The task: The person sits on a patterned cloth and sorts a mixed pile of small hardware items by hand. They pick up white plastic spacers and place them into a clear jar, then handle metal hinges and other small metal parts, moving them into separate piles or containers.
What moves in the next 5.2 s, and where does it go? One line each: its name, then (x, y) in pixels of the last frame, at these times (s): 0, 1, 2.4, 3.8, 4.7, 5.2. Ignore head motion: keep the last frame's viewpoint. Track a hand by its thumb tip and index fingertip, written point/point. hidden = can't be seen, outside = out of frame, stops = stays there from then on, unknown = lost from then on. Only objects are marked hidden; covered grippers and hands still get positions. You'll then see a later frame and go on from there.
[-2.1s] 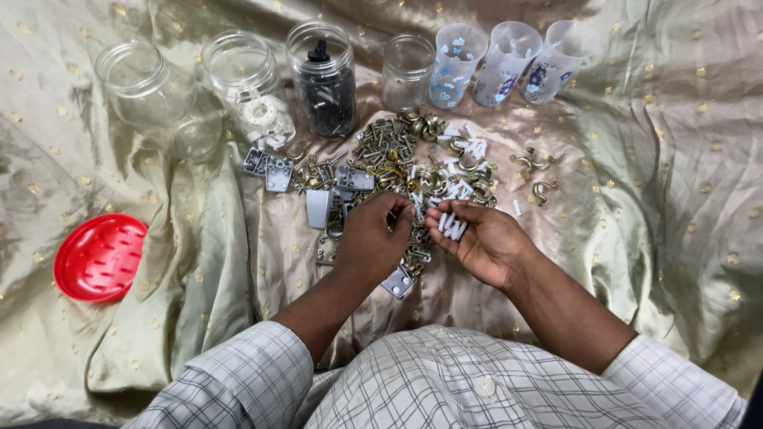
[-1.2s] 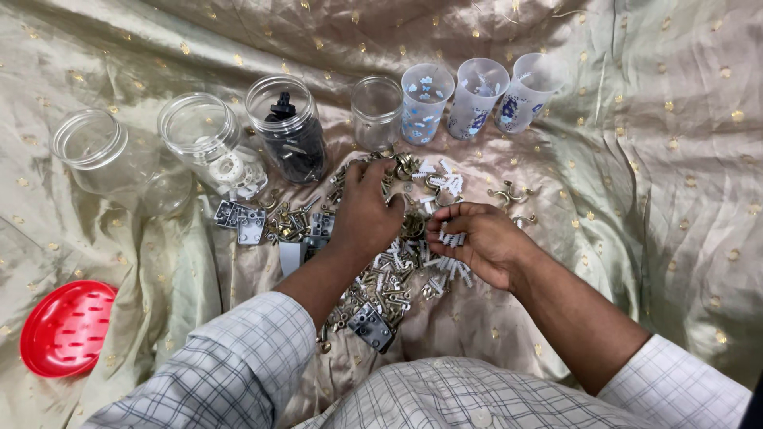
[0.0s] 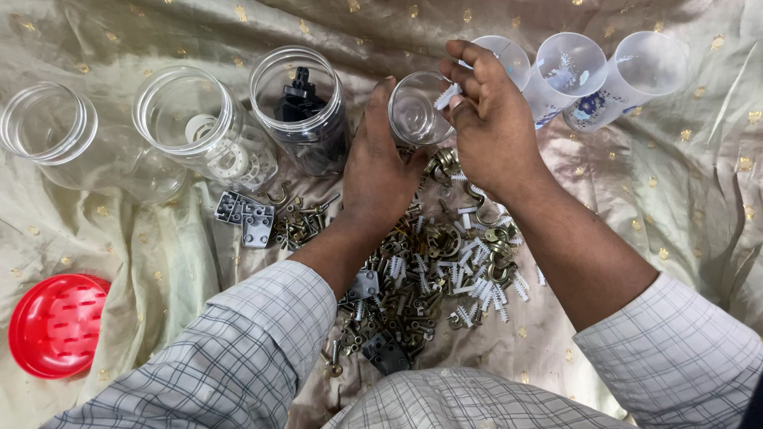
small clear jar: (418, 111) (427, 144) stops
bunch of white plastic spacers: (448, 97) (430, 169) stops
left hand: (426, 149)/(386, 78) (440, 208)/(410, 142) (436, 374)/(440, 355) (448, 385)/(447, 378) (448, 379)/(449, 368) (445, 379)/(444, 371)
right hand: (458, 105)/(455, 48) (489, 205)/(483, 167) (483, 347)/(483, 330) (488, 350)/(478, 335) (476, 352)/(471, 333) (479, 351)/(466, 338)

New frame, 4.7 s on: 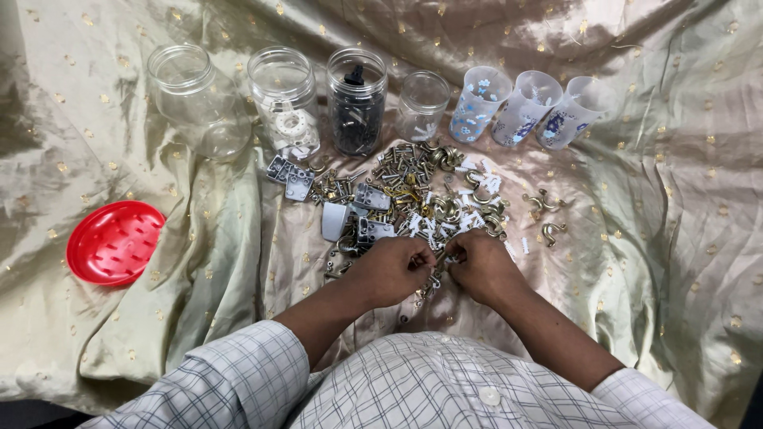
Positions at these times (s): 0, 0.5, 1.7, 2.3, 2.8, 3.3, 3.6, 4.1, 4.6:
white ribbed plastic spacer: hidden hidden hidden hidden hidden (436, 238) (428, 241) (415, 244) (417, 246)
left hand: (429, 272)/(430, 266) (426, 272)/(426, 268) (428, 279)/(426, 272) (435, 283)/(438, 274) (433, 264)/(437, 248) (434, 247)/(435, 243) (421, 238)/(422, 240) (411, 239)/(410, 240) (412, 237)/(415, 247)
right hand: (454, 269)/(451, 254) (457, 267)/(446, 257) (460, 269)/(458, 260) (453, 275)/(451, 265) (447, 262)/(445, 259) (447, 237)/(443, 233) (439, 235)/(436, 226) (428, 233)/(420, 231) (423, 244)/(417, 239)

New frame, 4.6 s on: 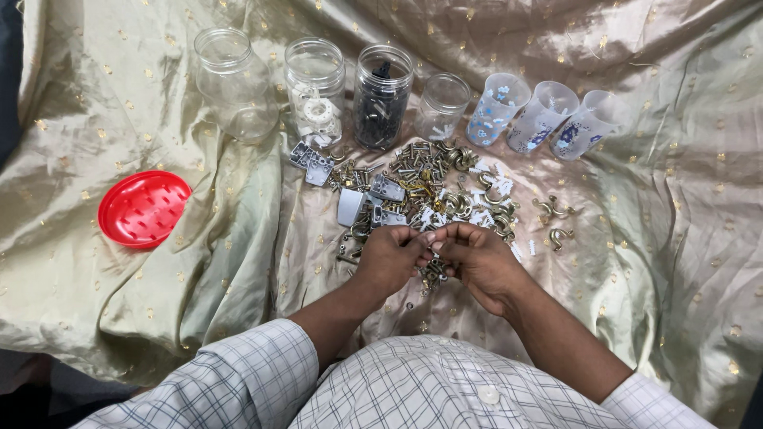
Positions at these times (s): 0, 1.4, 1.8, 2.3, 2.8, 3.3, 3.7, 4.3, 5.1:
small clear jar: (442, 107) (442, 107) (442, 107) (442, 107) (442, 107) (442, 107) (442, 107) (442, 107) (432, 46)
white ribbed plastic spacer: (433, 247) hidden (467, 234) hidden hidden hidden hidden hidden hidden
white ribbed plastic spacer: hidden hidden hidden hidden hidden (431, 214) (433, 225) (416, 222) (465, 91)
left hand: (428, 238)/(430, 248) (422, 243)/(421, 236) (413, 211)/(402, 200) (439, 233)/(445, 224) (422, 223)/(428, 207) (430, 220)/(429, 208) (427, 227)/(429, 226) (404, 215)/(403, 214) (432, 79)/(437, 26)
right hand: (440, 246)/(434, 241) (461, 225)/(458, 229) (458, 216)/(457, 210) (511, 238)/(503, 230) (495, 253)/(494, 247) (468, 237)/(465, 232) (443, 231)/(441, 229) (416, 203)/(409, 207) (467, 88)/(469, 77)

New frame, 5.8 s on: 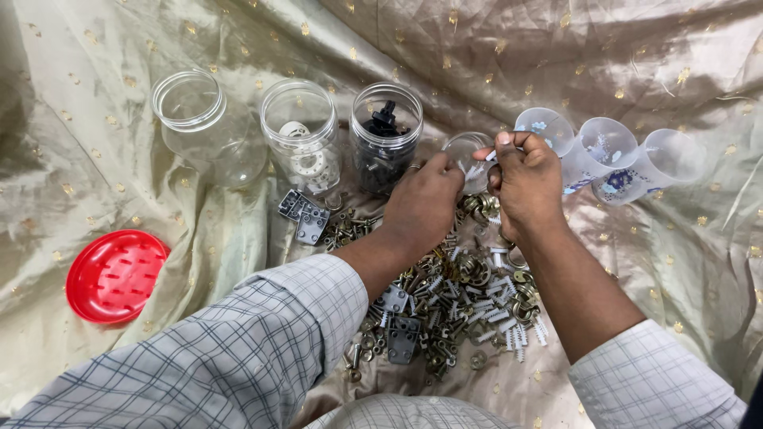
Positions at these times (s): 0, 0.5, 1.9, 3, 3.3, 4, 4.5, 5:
small clear jar: (469, 163) (465, 222) (470, 263) (468, 216) (476, 170) (456, 160) (469, 180) (469, 180)
white ribbed plastic spacer: (491, 155) (502, 212) hidden hidden hidden hidden hidden hidden
left hand: (453, 191)/(455, 188) (435, 261)/(451, 243) (443, 318)/(455, 300) (443, 281)/(428, 230) (449, 284)/(439, 233) (444, 293)/(440, 246) (454, 333)/(454, 281) (449, 366)/(457, 326)
right hand: (501, 133)/(497, 140) (488, 210)/(486, 211) (482, 255)/(469, 241) (477, 257)/(492, 244) (487, 208)/(498, 195) (474, 191)/(487, 153) (487, 274)/(498, 251) (495, 355)/(494, 341)

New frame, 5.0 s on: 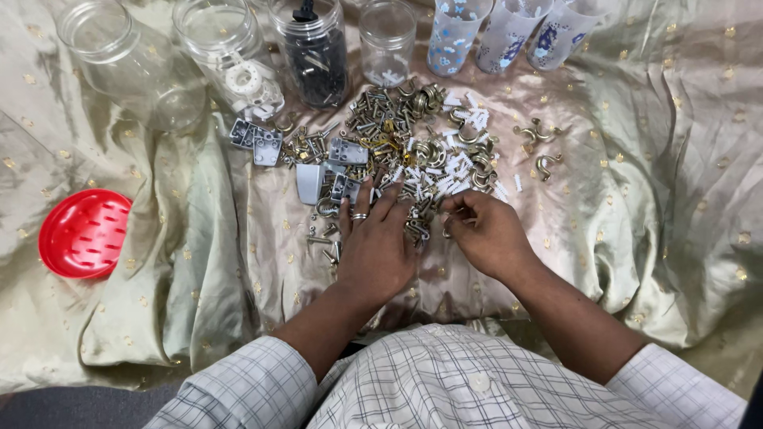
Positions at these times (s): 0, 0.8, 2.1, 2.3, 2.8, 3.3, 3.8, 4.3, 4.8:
small white plastic spacer: hidden (438, 244) (446, 236) (440, 214) (470, 222) (467, 228) (474, 238) stops
left hand: (403, 242)/(405, 203) (376, 264)/(386, 230) (397, 216)/(399, 212) (429, 216)/(432, 212) (428, 196)/(428, 181) (417, 202)/(423, 188) stops
right hand: (448, 222)/(447, 210) (446, 261)/(442, 239) (448, 242)/(447, 231) (448, 223)/(442, 213) (481, 222)/(480, 218) (476, 218)/(473, 218) (467, 217)/(465, 219) stops

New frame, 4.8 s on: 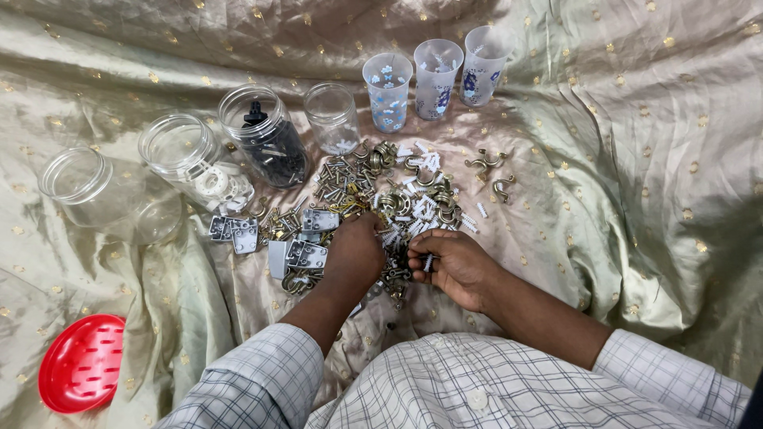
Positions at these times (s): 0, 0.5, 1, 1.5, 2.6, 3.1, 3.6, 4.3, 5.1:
left hand: (372, 239)/(378, 229) (393, 221)/(392, 218) (410, 241)/(416, 230) (414, 234)/(415, 227) (426, 237)/(422, 246) (432, 243)/(422, 249) stops
right hand: (416, 243)/(415, 247) (418, 242)/(416, 242) (422, 243)/(417, 233) (427, 233)/(423, 227) (427, 229)/(426, 233) (429, 229)/(424, 232) (427, 226)/(423, 237) stops

